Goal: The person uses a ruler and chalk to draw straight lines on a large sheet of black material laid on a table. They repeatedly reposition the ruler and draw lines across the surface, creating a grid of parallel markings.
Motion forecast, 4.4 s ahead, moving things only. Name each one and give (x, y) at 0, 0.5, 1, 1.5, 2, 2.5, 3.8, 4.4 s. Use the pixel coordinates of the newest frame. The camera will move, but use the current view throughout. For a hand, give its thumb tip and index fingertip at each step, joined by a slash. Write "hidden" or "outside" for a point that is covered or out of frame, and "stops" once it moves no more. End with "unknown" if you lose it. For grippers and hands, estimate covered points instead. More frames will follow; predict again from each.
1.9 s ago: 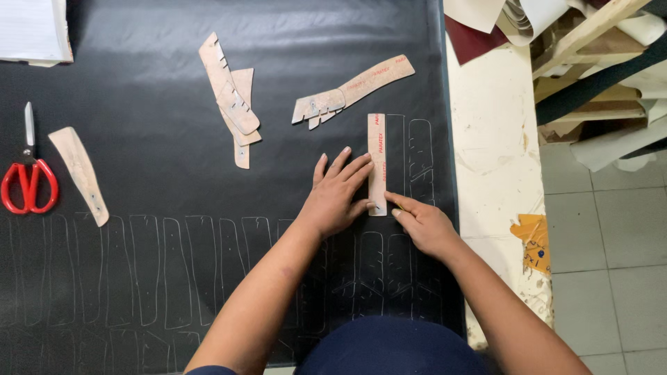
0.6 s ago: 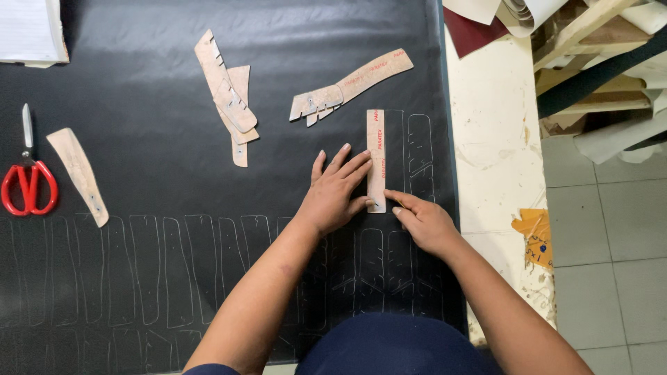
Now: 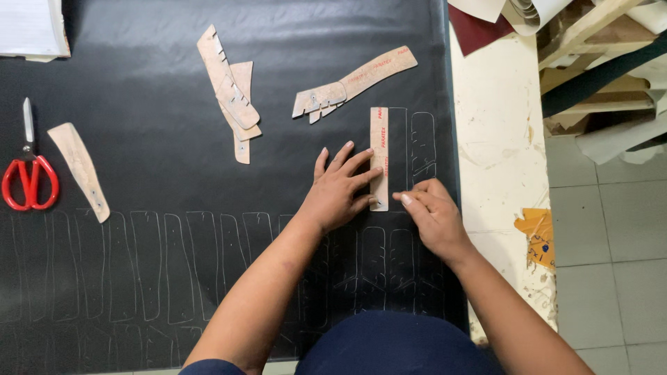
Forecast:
rectangular cardboard ruler with red print: (379, 158) (380, 158) (381, 158) (385, 155) (385, 155) (386, 155) (363, 161) (363, 160)
thin gold marking pen: (404, 194) (399, 211) (413, 203) (403, 166) (393, 132) (383, 99) (399, 186) (399, 186)
left hand: (372, 203)/(381, 171) (372, 203)/(381, 171) (372, 197)/(379, 172) (412, 226)/(413, 208) (414, 196)/(389, 179) (404, 208)/(399, 196) (354, 200)/(359, 163) (354, 199)/(360, 163)
right hand: (405, 197)/(397, 193) (394, 212)/(387, 208) (410, 203)/(407, 200) (372, 195)/(376, 195) (373, 152)/(380, 153) (381, 98)/(385, 100) (384, 193)/(375, 184) (385, 193)/(375, 183)

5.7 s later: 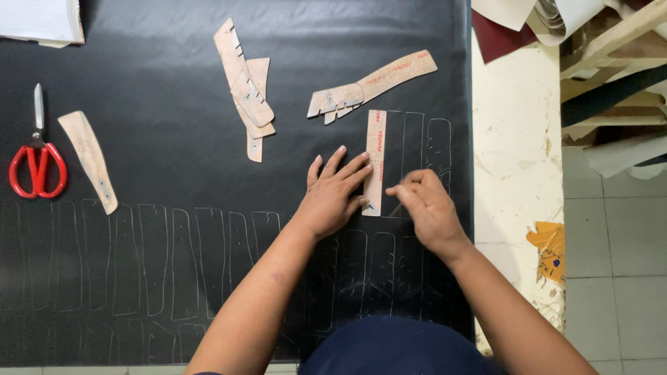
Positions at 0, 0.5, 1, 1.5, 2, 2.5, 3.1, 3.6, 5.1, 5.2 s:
rectangular cardboard ruler with red print: (374, 162) (375, 162) (377, 159) (380, 159) (379, 159) (380, 158) (377, 165) (372, 167) (356, 165) (356, 165)
thin gold marking pen: (399, 204) (388, 215) (404, 188) (390, 144) (379, 109) (388, 105) hidden hidden hidden hidden
stack of notched and plain cardboard patterns: (247, 89) (247, 89) (247, 89) (247, 89) (247, 89) (247, 89) (247, 80) (235, 66) stops
stack of curved notched cardboard patterns with red print: (369, 86) (369, 86) (369, 86) (369, 86) (369, 86) (369, 86) (369, 86) (367, 87) (325, 47) (325, 47)
left hand: (365, 203)/(371, 167) (365, 202)/(371, 167) (375, 200)/(378, 188) (408, 240)/(411, 217) (400, 189)/(393, 190) (397, 190)/(389, 192) (292, 124)/(260, 97) (341, 134)/(350, 111) (347, 202)/(351, 162) (347, 201)/(351, 163)
right hand: (403, 191)/(391, 189) (383, 218)/(378, 213) (404, 196)/(403, 190) (363, 202)/(367, 201) (373, 110)/(376, 108) (386, 101)/(389, 100) (377, 229)/(387, 180) (374, 224)/(381, 184) (375, 217)/(366, 185) (371, 220)/(366, 185)

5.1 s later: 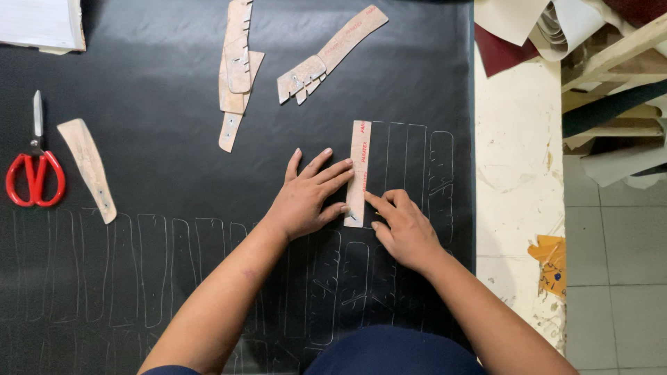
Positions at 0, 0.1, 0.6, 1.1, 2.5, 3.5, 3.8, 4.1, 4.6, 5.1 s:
rectangular cardboard ruler with red print: (357, 174) (357, 174) (358, 174) (358, 173) (361, 172) (363, 169) (366, 163) (365, 164) (364, 172) (339, 206)
thin gold marking pen: hidden hidden hidden hidden (386, 217) (361, 127) (365, 112) (385, 111) (362, 124) (363, 147)
left hand: (347, 211)/(352, 171) (347, 211)/(352, 172) (347, 211)/(352, 172) (348, 209)/(351, 169) (347, 207)/(355, 172) (386, 193)/(374, 181) (382, 195)/(375, 193) (380, 196)/(375, 195) (366, 215)/(362, 202) (309, 208)/(300, 187)
right hand: (376, 226)/(367, 194) (372, 229)/(366, 194) (366, 233)/(365, 194) (367, 231)/(366, 193) (389, 218)/(385, 214) (355, 127)/(360, 128) (363, 107)/(367, 107) (383, 100)/(386, 100) (363, 150)/(366, 128) (385, 226)/(387, 225)

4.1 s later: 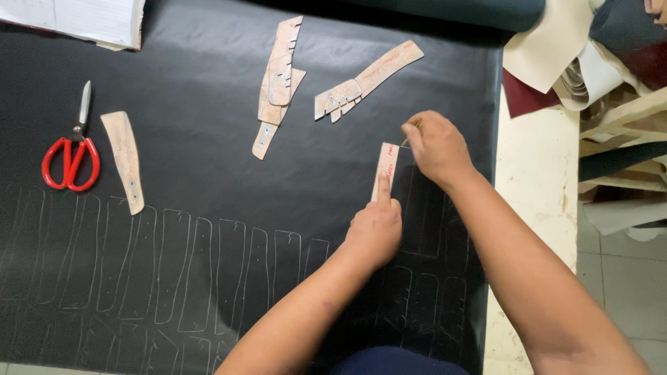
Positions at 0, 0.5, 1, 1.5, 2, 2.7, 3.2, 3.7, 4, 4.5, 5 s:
rectangular cardboard ruler with red print: (381, 185) (379, 193) (351, 223) (367, 184) (364, 177) (365, 183) stops
thin gold marking pen: (407, 138) (382, 147) (381, 169) (380, 192) (379, 214) hidden hidden (386, 223) (380, 226) (383, 227) (370, 234)
left hand: (392, 218)/(388, 216) (378, 235)/(375, 222) (322, 222)/(315, 201) (346, 217)/(347, 188) (346, 220)/(358, 176) (348, 225)/(359, 181) (351, 226)/(360, 181) (352, 224)/(360, 182) stops
right hand: (407, 127)/(409, 127) (381, 171)/(385, 150) (393, 249)/(396, 247) (377, 230)/(374, 232) (374, 223)/(369, 200) (373, 228)/(370, 204) (369, 232)/(370, 203) (378, 230)/(379, 208) (371, 239)/(371, 213) (372, 233)/(373, 214) (369, 237)/(366, 230)

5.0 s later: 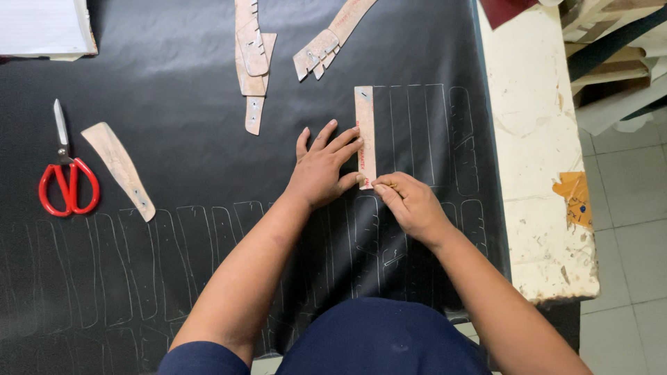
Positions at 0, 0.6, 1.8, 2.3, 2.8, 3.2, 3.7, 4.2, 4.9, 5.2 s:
rectangular cardboard ruler with red print: (366, 138) (368, 137) (373, 139) (373, 142) (352, 141) (352, 141) (352, 141) (353, 139) (356, 134) (360, 136)
thin gold marking pen: (379, 185) hidden (372, 82) (400, 144) (387, 155) (387, 156) (386, 159) (371, 186) (380, 155) (369, 135)
left hand: (361, 181)/(360, 142) (408, 189)/(394, 177) (393, 174)/(386, 171) (361, 176)/(359, 143) (346, 174)/(348, 138) (346, 174)/(348, 137) (347, 172)/(349, 138) (348, 173)/(350, 137) (366, 169)/(361, 158) (397, 191)/(391, 180)
right hand: (380, 188)/(375, 183) (377, 163)/(377, 162) (371, 77)/(372, 77) (392, 150)/(388, 146) (376, 165)/(366, 158) (377, 164)/(366, 157) (374, 166)/(365, 156) (376, 185)/(371, 183) (383, 162)/(380, 157) (349, 173)/(352, 174)

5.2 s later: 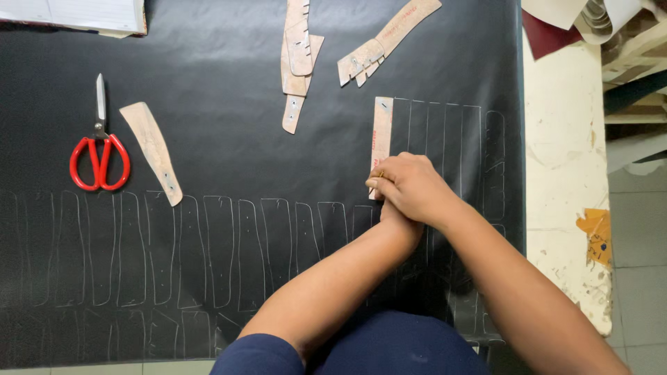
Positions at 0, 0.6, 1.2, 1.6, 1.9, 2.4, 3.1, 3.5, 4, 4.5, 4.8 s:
rectangular cardboard ruler with red print: (380, 146) (380, 150) (382, 150) (375, 151) (360, 148) stops
thin gold marking pen: (398, 147) (381, 111) (405, 95) (400, 159) (392, 163) (393, 165) (392, 167) (393, 168) (390, 169) (383, 183) (369, 196)
left hand: (411, 205)/(406, 193) (408, 169)/(384, 147) (402, 179)/(393, 176) (363, 182)/(364, 146) (350, 179)/(352, 141) stops
right hand: (372, 182)/(374, 183) (375, 113)/(379, 113) (408, 79)/(410, 82) (397, 160)/(390, 159) (385, 168)/(373, 164) (384, 171)/(375, 165) (383, 173)/(377, 167) (383, 173)/(377, 167) (383, 176)/(375, 166) (384, 185)/(376, 185) (373, 200)/(367, 194)

